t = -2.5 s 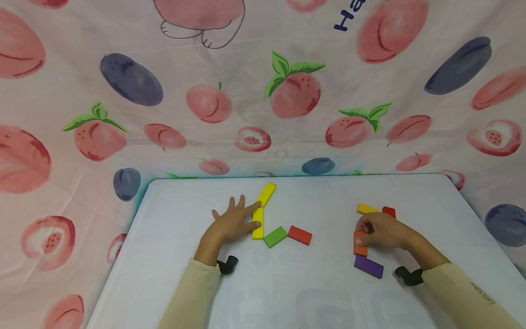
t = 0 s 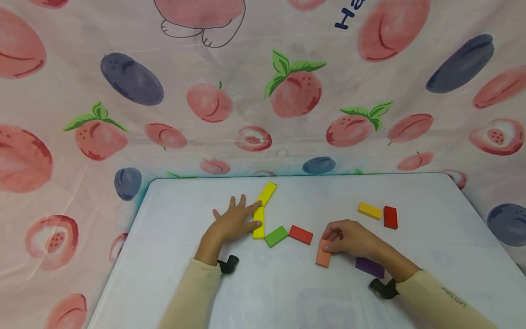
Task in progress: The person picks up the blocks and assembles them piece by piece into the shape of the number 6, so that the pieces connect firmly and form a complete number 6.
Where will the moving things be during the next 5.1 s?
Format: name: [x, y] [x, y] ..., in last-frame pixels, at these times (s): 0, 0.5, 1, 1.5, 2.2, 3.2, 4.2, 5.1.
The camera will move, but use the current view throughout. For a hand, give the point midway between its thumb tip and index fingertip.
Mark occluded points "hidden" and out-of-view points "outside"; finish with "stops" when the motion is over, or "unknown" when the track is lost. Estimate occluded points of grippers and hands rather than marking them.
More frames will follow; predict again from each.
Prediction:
right hand: [323, 244] [317, 246] [316, 247] [317, 248] [317, 249] [318, 250] [322, 246] [355, 255]

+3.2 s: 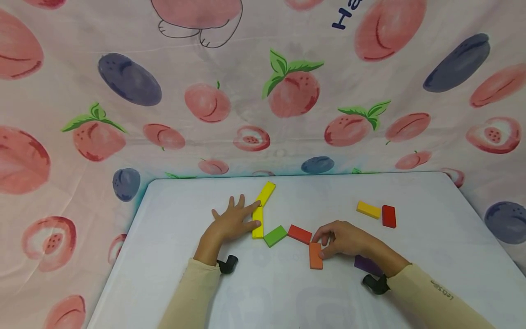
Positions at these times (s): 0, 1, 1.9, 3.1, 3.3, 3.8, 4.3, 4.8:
purple block: [368, 266] [368, 266] [368, 266] [353, 256] [348, 251] [333, 249] [316, 254] [310, 257]
right hand: [317, 249] [321, 246] [353, 254] [345, 249] [340, 243] [329, 246] [319, 249] [313, 255]

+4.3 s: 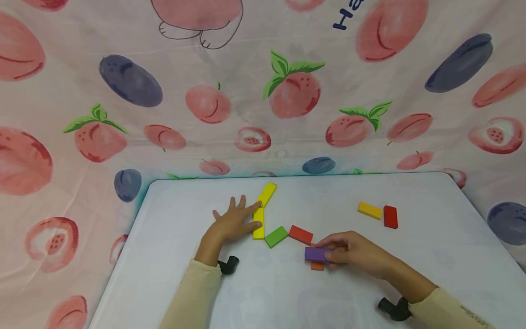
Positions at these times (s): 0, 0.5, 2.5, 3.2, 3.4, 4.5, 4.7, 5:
purple block: [317, 255] [311, 258] [299, 275] [301, 278] stops
right hand: [320, 250] [314, 256] [305, 279] [306, 280] [306, 280] [306, 280] [308, 273] [318, 248]

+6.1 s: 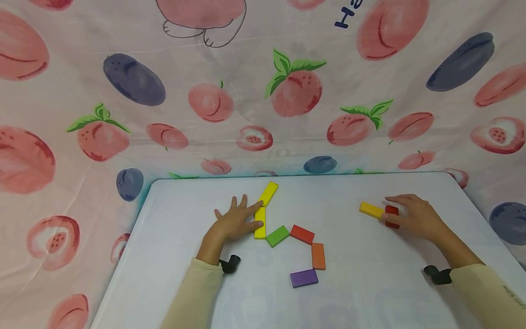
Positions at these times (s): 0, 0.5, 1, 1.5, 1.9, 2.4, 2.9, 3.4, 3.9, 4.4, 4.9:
red block: [392, 217] [392, 217] [394, 217] [392, 215] [380, 217] [364, 222] [340, 231] [319, 237] [294, 245] [283, 256] [277, 265]
right hand: [383, 209] [387, 214] [390, 213] [386, 209] [376, 212] [360, 218] [335, 225] [312, 231] [289, 239] [280, 249] [274, 258]

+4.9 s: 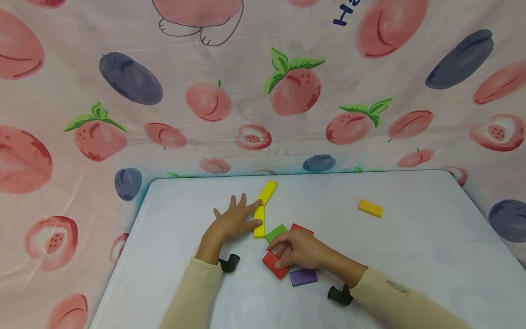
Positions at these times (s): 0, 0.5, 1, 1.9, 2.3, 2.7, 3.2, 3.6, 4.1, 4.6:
right hand: [272, 258] [272, 262] [273, 263] [273, 265] [273, 264] [273, 263] [284, 244] [308, 215] [338, 195] [356, 195]

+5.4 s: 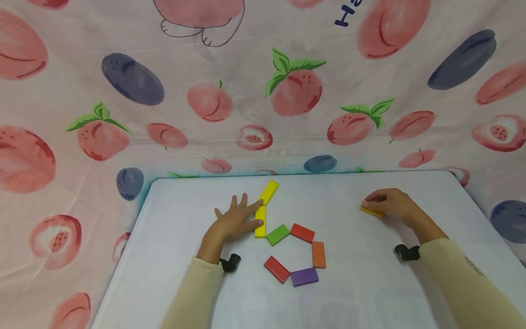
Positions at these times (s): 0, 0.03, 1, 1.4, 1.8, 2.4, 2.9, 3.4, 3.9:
golden yellow block: [372, 211] [372, 211] [370, 210] [361, 213] [347, 217] [321, 224] [303, 229] [288, 234] [275, 237]
right hand: [364, 203] [364, 203] [362, 205] [353, 206] [340, 210] [316, 218] [299, 223] [286, 228] [274, 231]

